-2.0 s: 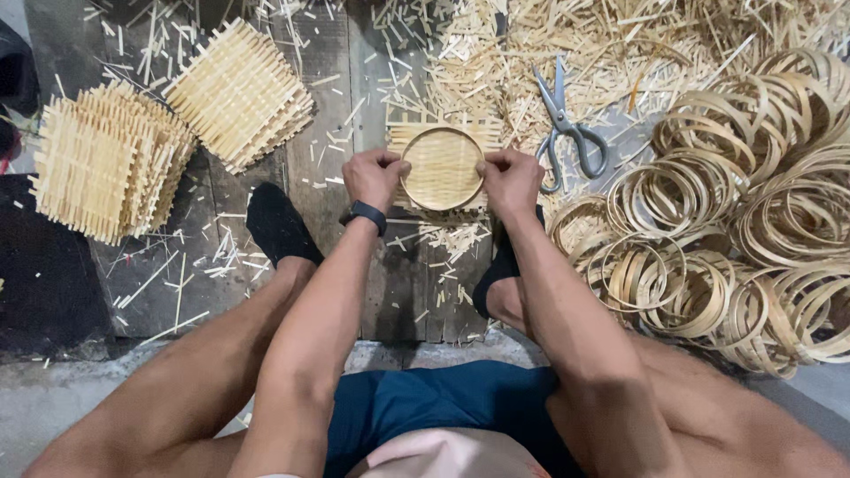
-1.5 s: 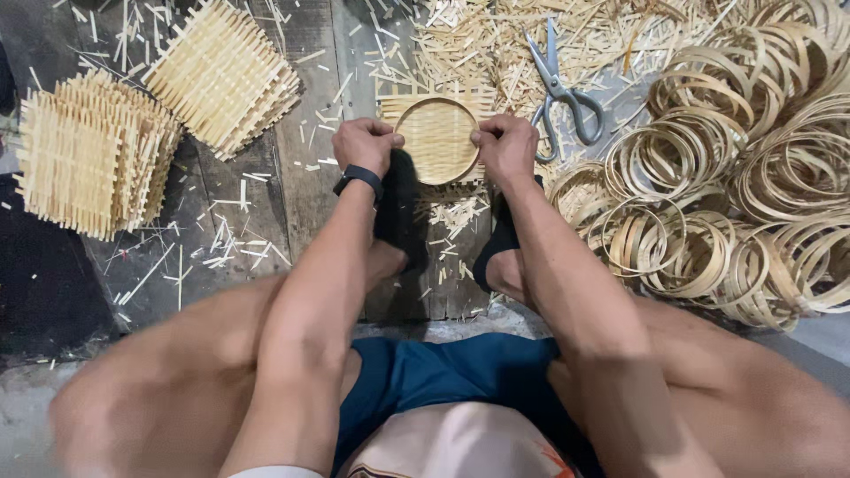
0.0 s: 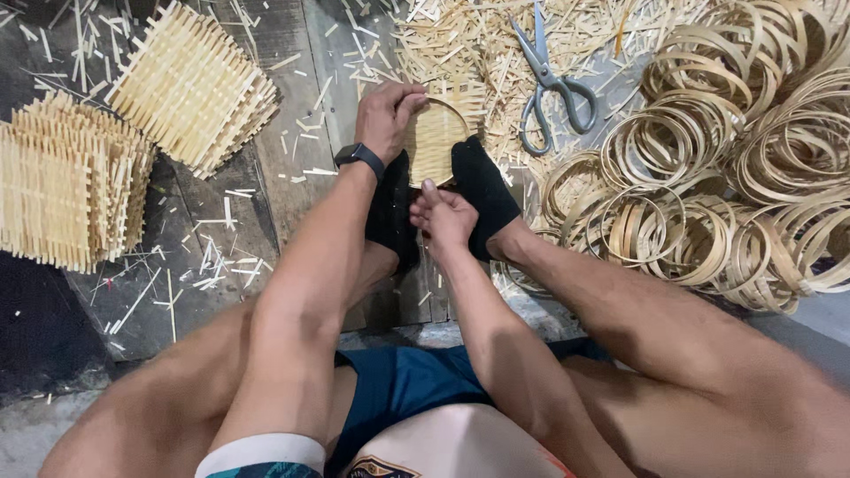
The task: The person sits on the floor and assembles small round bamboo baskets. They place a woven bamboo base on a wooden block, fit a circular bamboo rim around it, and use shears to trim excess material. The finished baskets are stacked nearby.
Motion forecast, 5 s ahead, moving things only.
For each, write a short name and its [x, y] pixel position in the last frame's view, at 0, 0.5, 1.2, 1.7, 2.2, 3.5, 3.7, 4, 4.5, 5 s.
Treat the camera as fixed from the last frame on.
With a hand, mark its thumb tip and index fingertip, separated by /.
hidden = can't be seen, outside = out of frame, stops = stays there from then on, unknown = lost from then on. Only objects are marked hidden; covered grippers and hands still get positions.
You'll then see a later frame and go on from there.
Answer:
metal shears: [547, 82] [547, 82] [547, 82] [547, 82] [547, 82] [549, 90] [530, 121] [485, 126] [492, 127] [496, 129]
round wooden block: hidden hidden hidden hidden hidden [415, 128] [416, 137] [421, 136] [426, 141] [429, 149]
woven bamboo basket base: [436, 141] [433, 144] [432, 147] [417, 158] [415, 158] [419, 135] [417, 145] [422, 142] [426, 145] [429, 150]
circular bamboo rim: [433, 142] [429, 146] [432, 148] [417, 160] [414, 159] [415, 131] [416, 140] [422, 138] [426, 142] [429, 149]
left hand: [418, 97]/[419, 92] [415, 96]/[415, 97] [420, 100]/[416, 102] [380, 132]/[360, 125] [376, 141]/[373, 146] [421, 166]/[419, 119] [413, 173]/[426, 119] [443, 166]/[395, 111] [430, 172]/[414, 109] [436, 167]/[413, 121]
right hand: [427, 185]/[427, 195] [431, 184]/[427, 196] [459, 118]/[465, 130] [388, 115]/[409, 115] [397, 105]/[411, 110] [536, 141]/[549, 125] [523, 147]/[548, 134] [498, 152]/[525, 124] [520, 137]/[533, 118] [521, 141]/[532, 123]

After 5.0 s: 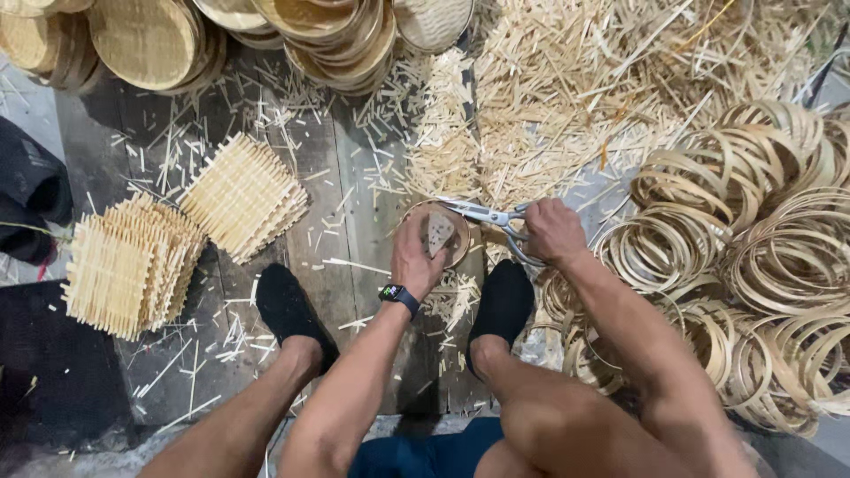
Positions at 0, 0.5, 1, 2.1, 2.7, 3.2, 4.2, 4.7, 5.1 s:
metal shears: [499, 219] [510, 212] [498, 216] [504, 216] [530, 190] [549, 186] stops
round wooden block: [437, 235] [432, 230] [430, 226] [432, 240] [429, 242] [441, 264] [438, 253] [435, 243] [451, 240]
woven bamboo basket base: [437, 236] [431, 232] [428, 228] [429, 240] [428, 242] [442, 257] [436, 252] [434, 243] [446, 236]
circular bamboo rim: [437, 235] [431, 230] [428, 227] [429, 239] [428, 240] [444, 251] [436, 252] [434, 243] [444, 236]
left hand: [442, 250]/[424, 213] [422, 248]/[435, 214] [444, 255]/[411, 210] [430, 270]/[435, 225] [422, 244]/[413, 213] [438, 230]/[438, 219] [415, 269]/[421, 263] [431, 270]/[428, 258] [422, 250]/[417, 233]
right hand: [523, 230]/[533, 215] [520, 229]/[542, 209] [509, 230]/[530, 214] [522, 227]/[539, 218] [531, 221]/[555, 205] [464, 240]/[468, 232] [467, 243]/[474, 255] [466, 254]/[467, 257] [452, 260]/[467, 227]

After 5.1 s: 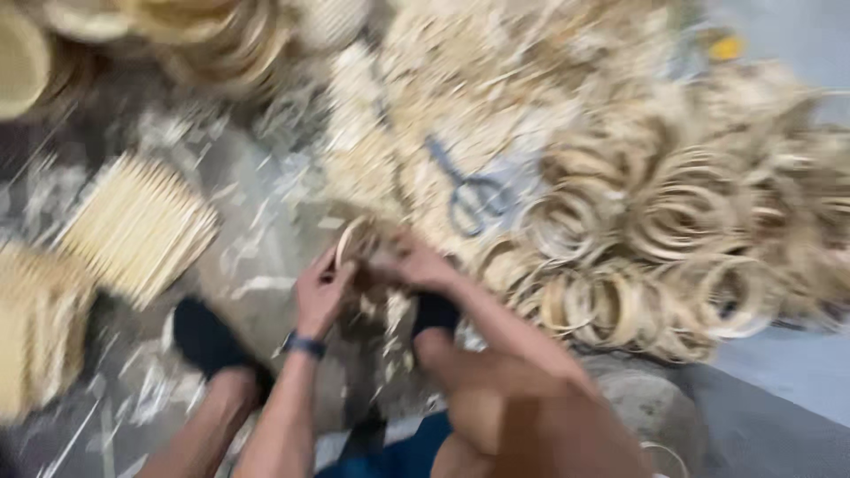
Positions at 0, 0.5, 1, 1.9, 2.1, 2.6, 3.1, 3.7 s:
round wooden block: [372, 250] [383, 245] [373, 247] [394, 275] [393, 276] [358, 244] stops
woven bamboo basket base: [361, 247] [383, 244] [371, 244] [90, 150] outside hidden hidden hidden
circular bamboo rim: [359, 247] [383, 244] [371, 244] [90, 150] outside hidden hidden hidden
square woven bamboo mat: [139, 226] [139, 226] [139, 226] [139, 226] [139, 226] [139, 226] [48, 287] [93, 302]
left hand: [344, 266]/[336, 249] [358, 222]/[356, 229] [341, 228]/[341, 227] [24, 173]/[64, 155] outside/[34, 116] [338, 236]/[343, 238] [174, 277]/[144, 258] [162, 265]/[139, 274]
right hand: [377, 270]/[387, 234] [373, 265]/[394, 246] [362, 270]/[386, 258] [410, 257]/[403, 263] [405, 256]/[399, 263] [379, 240]/[375, 232] [406, 246]/[398, 253] [402, 247]/[397, 250]

